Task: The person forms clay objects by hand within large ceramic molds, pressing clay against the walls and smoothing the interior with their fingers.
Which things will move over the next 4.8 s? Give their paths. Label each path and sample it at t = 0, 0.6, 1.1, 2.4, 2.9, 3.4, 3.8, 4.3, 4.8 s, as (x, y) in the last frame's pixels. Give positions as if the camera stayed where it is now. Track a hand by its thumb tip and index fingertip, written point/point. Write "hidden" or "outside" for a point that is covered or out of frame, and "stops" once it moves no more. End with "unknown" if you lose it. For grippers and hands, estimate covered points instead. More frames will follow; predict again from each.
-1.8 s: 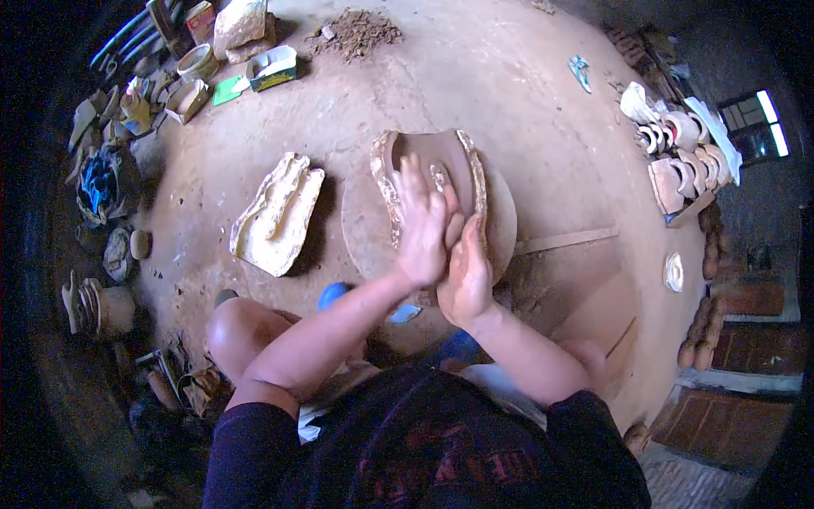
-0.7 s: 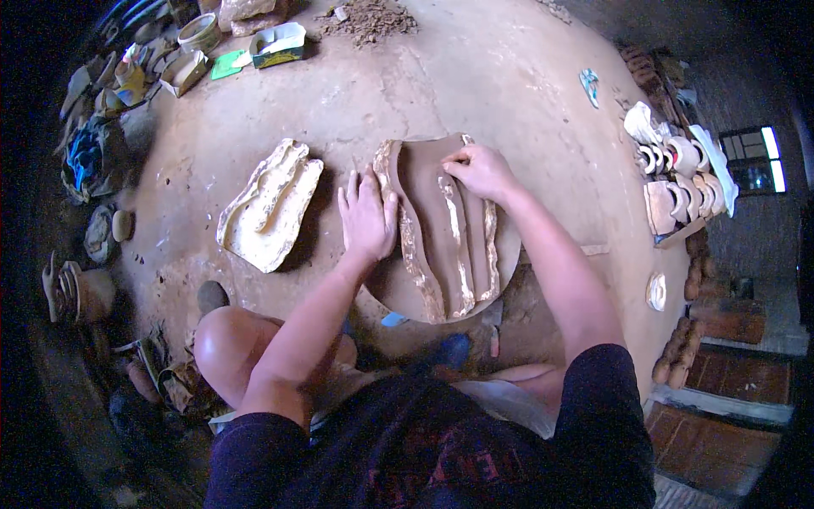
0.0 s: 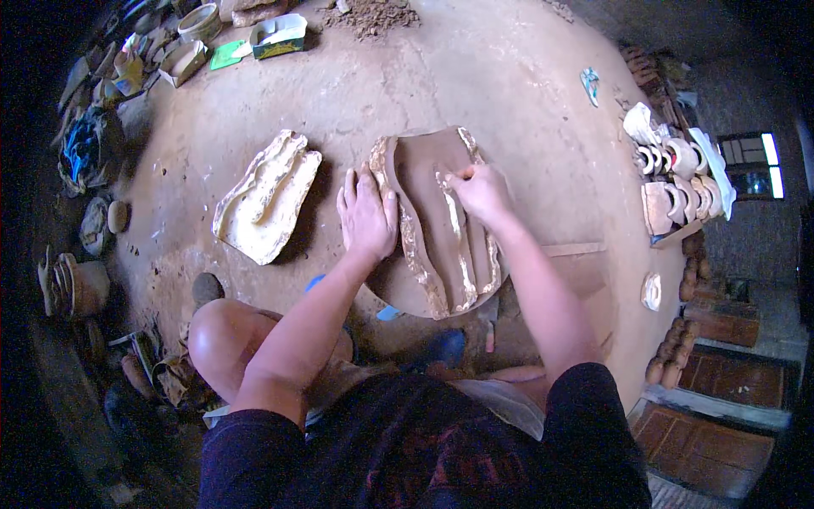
right hand: (448, 178)/(457, 182) (453, 187)/(458, 196) (459, 202)/(467, 207) (469, 240)/(473, 240) (470, 252)/(478, 254) (472, 268)/(480, 266) (475, 276)/(481, 274) (492, 250)/(492, 250) (477, 261)/(474, 258)

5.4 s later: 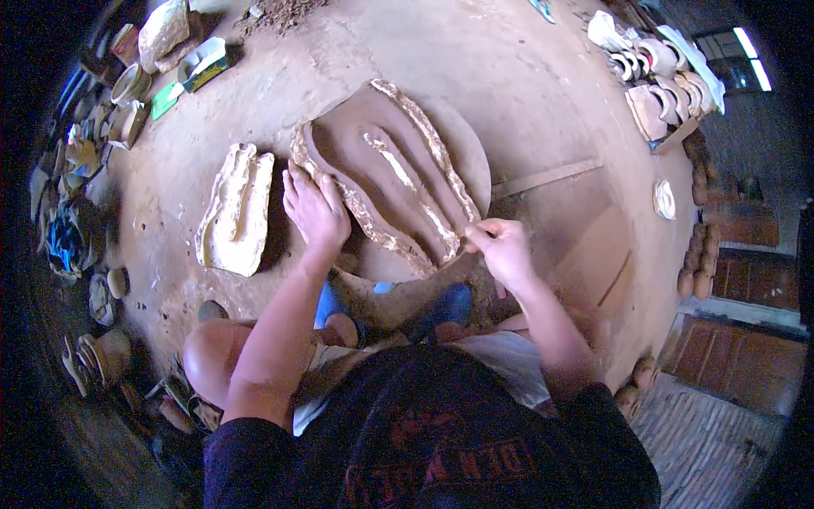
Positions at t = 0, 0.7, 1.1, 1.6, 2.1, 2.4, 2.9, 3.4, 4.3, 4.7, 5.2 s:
small lump of brown clay: hidden hidden hidden hidden (427, 160) (422, 213) (307, 150) (312, 156) (330, 175) (331, 168) (334, 155)
left hand: (326, 176)/(292, 164) (332, 186)/(293, 176) (334, 185)/(294, 174) (333, 172)/(299, 158) (407, 164)/(441, 199) (419, 194)/(430, 236) (325, 144)/(325, 147) (319, 150)/(323, 155) (345, 174)/(335, 169) (340, 169)/(332, 164) (342, 157)/(333, 149)
right hand: (469, 232)/(469, 234) (415, 214)/(431, 183) (381, 169)/(386, 146) (354, 145)/(347, 110) (431, 167)/(427, 146) (420, 229)/(433, 216) (455, 161)/(455, 151) (426, 119)/(432, 117) (417, 186)/(424, 150) (387, 162)/(393, 147) (402, 141)/(404, 137)

